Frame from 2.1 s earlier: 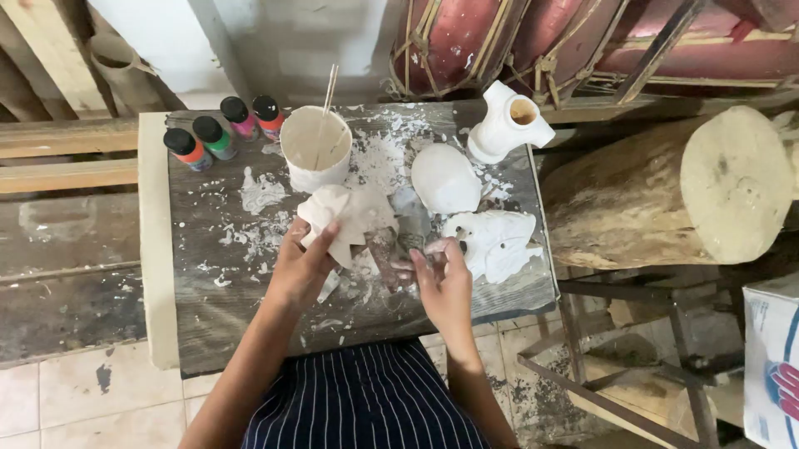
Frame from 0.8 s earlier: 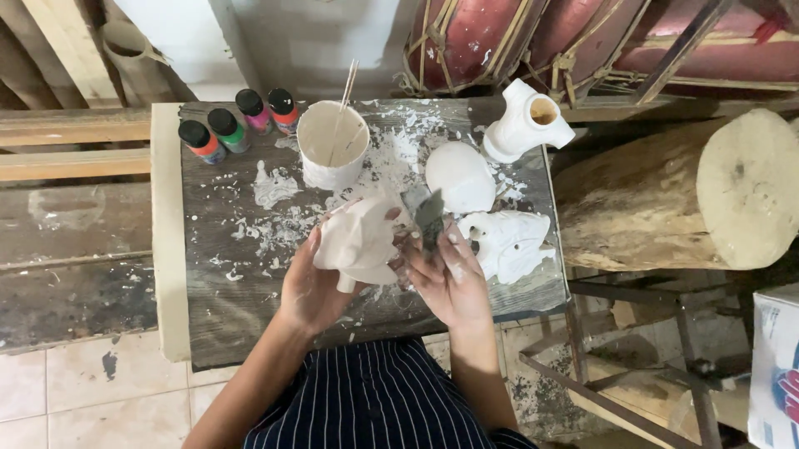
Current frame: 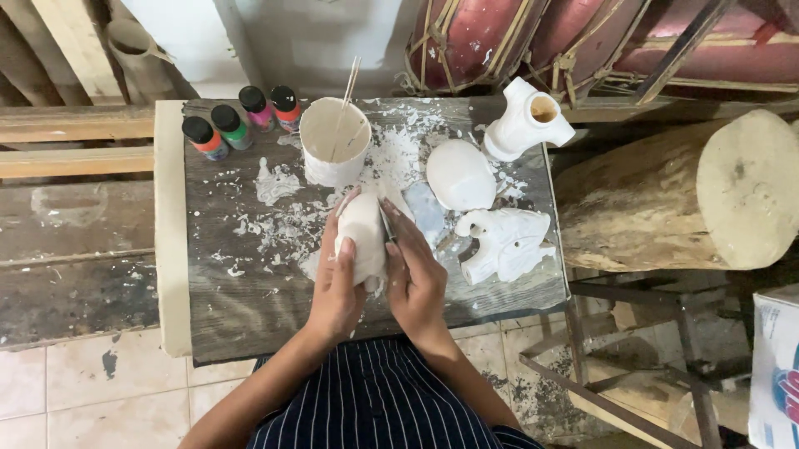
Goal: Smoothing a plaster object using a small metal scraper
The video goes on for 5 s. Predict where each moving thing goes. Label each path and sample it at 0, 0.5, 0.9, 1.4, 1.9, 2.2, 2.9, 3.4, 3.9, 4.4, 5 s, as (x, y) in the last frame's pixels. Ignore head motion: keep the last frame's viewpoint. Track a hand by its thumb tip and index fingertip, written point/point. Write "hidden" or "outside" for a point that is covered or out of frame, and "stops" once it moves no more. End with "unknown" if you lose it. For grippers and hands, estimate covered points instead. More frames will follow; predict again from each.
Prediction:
white plaster figurine: (362, 237) (367, 239) (368, 238) (358, 236) (348, 226) (345, 224) (363, 246) (360, 254) (376, 256) (366, 258) (375, 257)
dark gray scraper sheet: (386, 223) (389, 223) (388, 219) (378, 216) (374, 226) (401, 228) (429, 206) (369, 232) (380, 214) (372, 230) (380, 212)
left hand: (340, 238)/(346, 192) (334, 232)/(344, 192) (322, 231)/(332, 191) (329, 239)/(330, 198) (339, 234)/(320, 186) (336, 221)/(340, 202) (381, 281)/(365, 214) (385, 278)/(371, 218) (392, 285)/(381, 220) (386, 283)/(376, 222) (399, 284)/(380, 223)
right hand: (397, 248)/(389, 212) (404, 243)/(388, 211) (408, 233)/(387, 199) (400, 236)/(377, 202) (399, 251)/(374, 221) (408, 226)/(398, 204) (441, 203)/(430, 186) (392, 255)/(365, 246) (398, 240)/(375, 218) (387, 268)/(359, 248) (389, 247)/(366, 224)

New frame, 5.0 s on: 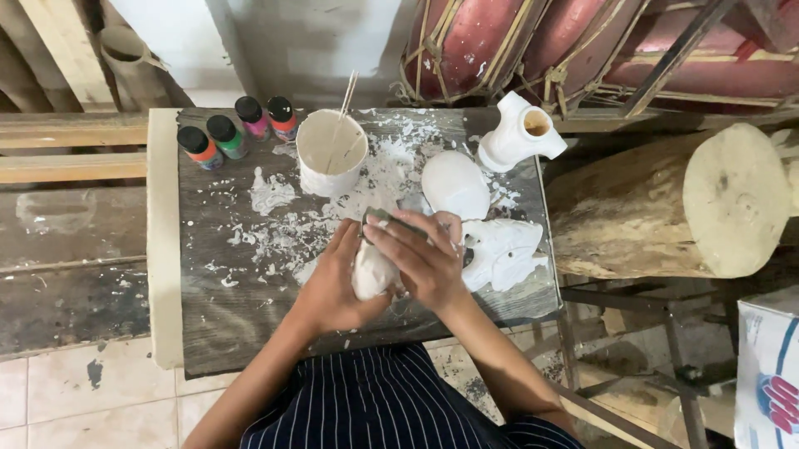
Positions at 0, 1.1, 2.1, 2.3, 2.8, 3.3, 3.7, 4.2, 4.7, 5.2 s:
dark gray scraper sheet: (380, 221) (417, 213) (422, 211) (387, 220) (386, 227) (385, 245) (383, 241) (389, 225) (392, 222) (416, 225)
left hand: (398, 292)/(378, 230) (386, 288)/(375, 230) (387, 298)/(376, 230) (395, 297)/(384, 231) (391, 304)/(386, 239) (391, 305)/(385, 246) (394, 304)/(386, 248) (397, 307)/(392, 246) stops
right hand: (388, 255)/(365, 232) (424, 208)/(427, 205) (439, 207)/(444, 206) (401, 225)/(396, 224) (408, 250)/(383, 233) (396, 276)/(371, 257) (394, 264)/(372, 248) (408, 247)/(385, 224) (414, 223)/(391, 217) (431, 204)/(427, 210)

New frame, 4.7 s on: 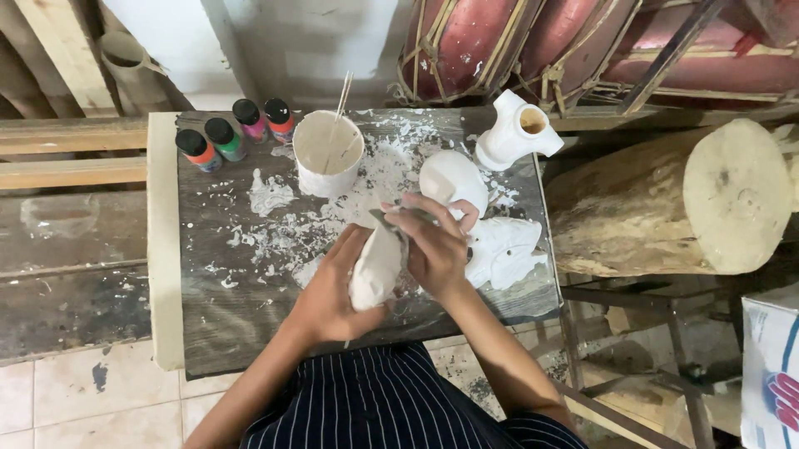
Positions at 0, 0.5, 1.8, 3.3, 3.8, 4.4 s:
white plaster figurine: (376, 267) (376, 268) (372, 269) (306, 256) (310, 258) (315, 256)
dark gray scraper sheet: (387, 221) (411, 223) (388, 222) (356, 218) stops
left hand: (392, 306)/(383, 242) (393, 309)/(386, 243) (388, 308)/(382, 243) (283, 220)/(325, 224) stops
right hand: (409, 221)/(386, 216) (424, 202)/(421, 208) (410, 234)/(388, 223) (397, 250)/(409, 227) (406, 249)/(410, 230) (422, 247)/(409, 232)

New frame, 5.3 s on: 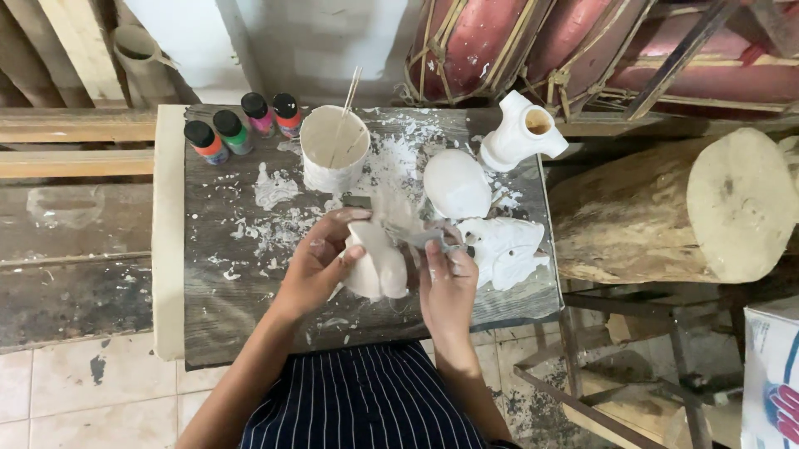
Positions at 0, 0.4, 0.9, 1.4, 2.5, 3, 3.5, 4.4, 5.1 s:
white plaster figurine: (375, 261) (368, 254) (351, 239) (350, 236) (358, 250) (361, 249) (359, 252) (356, 242) (355, 250)
blue-gray scraper sheet: (418, 236) (383, 225) (353, 227) (346, 245) (358, 224) (360, 224) (354, 231) (352, 235) (397, 220)
left hand: (360, 250)/(359, 220) (341, 218)/(358, 204) (315, 208)/(353, 212) (316, 203)/(363, 224) (340, 220)/(378, 223) (342, 219)/(372, 228) (335, 214)/(370, 216) (335, 211)/(370, 220) (320, 192)/(367, 195)
right hand: (435, 246)/(421, 244) (401, 230)/(379, 243) (358, 252)/(344, 228) (360, 263)/(343, 241) (375, 244)/(355, 221) (382, 244)/(358, 221) (378, 250)/(357, 226) (368, 255)/(351, 235) (426, 229)/(409, 218)

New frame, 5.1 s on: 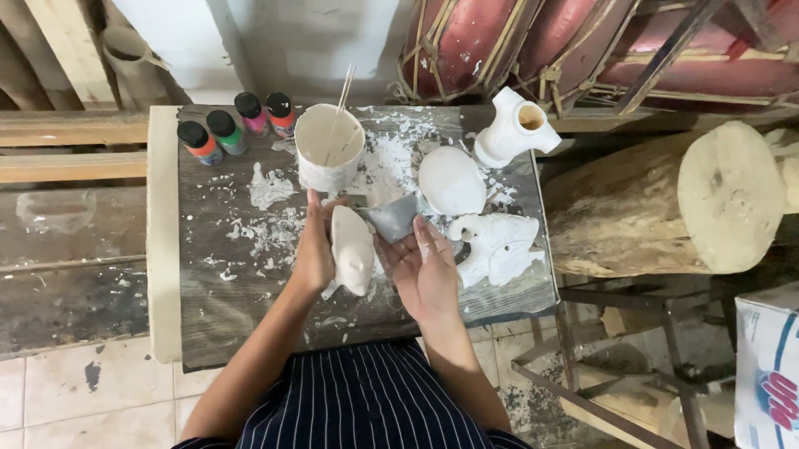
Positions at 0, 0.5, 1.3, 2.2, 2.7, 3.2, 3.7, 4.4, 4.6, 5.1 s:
white plaster figurine: (351, 249) (338, 238) (338, 224) (370, 240) (375, 253) (369, 239) (375, 246) (350, 230) (346, 222) (334, 224)
blue-gray scraper sheet: (392, 218) (373, 239) (372, 254) hidden hidden (397, 260) (395, 258) (392, 255) (403, 247) (421, 234)
left hand: (315, 192)/(361, 194) (298, 187)/(349, 186) (280, 186)/(333, 203) (326, 250)/(363, 229) (345, 273)/(370, 247) (309, 206)/(367, 226) (324, 244)/(367, 235) (303, 186)/(331, 214) (290, 182)/(336, 194) (285, 182)/(329, 201)
right hand: (420, 227)/(404, 216) (376, 277)/(363, 253) (383, 288)/(368, 254) (404, 254)/(384, 207) (409, 239)/(377, 205) (403, 269)/(404, 213) (413, 235)/(383, 205) (405, 239)/(378, 209) (400, 261)/(390, 223) (452, 236)/(436, 223)

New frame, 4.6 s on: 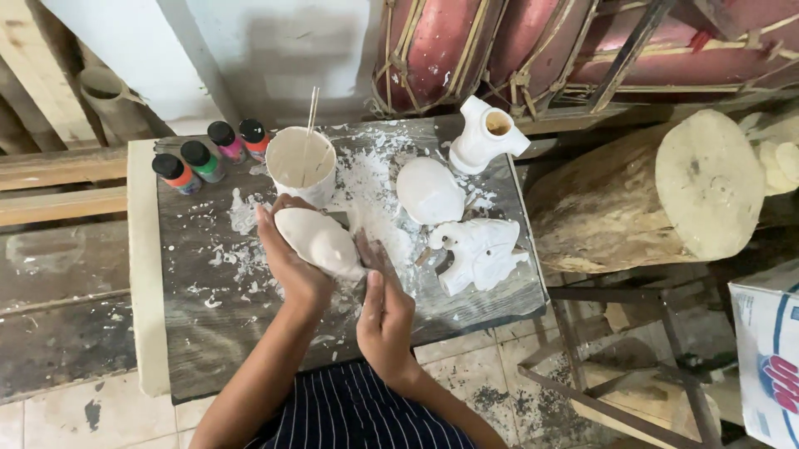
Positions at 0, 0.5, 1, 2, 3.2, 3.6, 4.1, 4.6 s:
white plaster figurine: (320, 243) (309, 246) (325, 247) (317, 239) (335, 235) (351, 225) (345, 240) (335, 237)
blue-gray scraper sheet: (379, 263) (402, 247) (376, 242) hidden (371, 237) (375, 247) (380, 244) (385, 242)
left hand: (260, 209)/(308, 217) (258, 209)/(302, 224) (291, 204)/(338, 222) (293, 215)/(345, 211) (286, 209)/(342, 202) (327, 236)/(348, 215) (364, 250)/(345, 207) (356, 238)/(353, 212)
right hand: (375, 278)/(363, 241) (432, 247)/(416, 235) (401, 257)/(377, 250) (348, 285)/(338, 254) (391, 251)/(375, 219) (363, 240)/(373, 212) (379, 220)/(356, 229) (373, 224)/(357, 226)

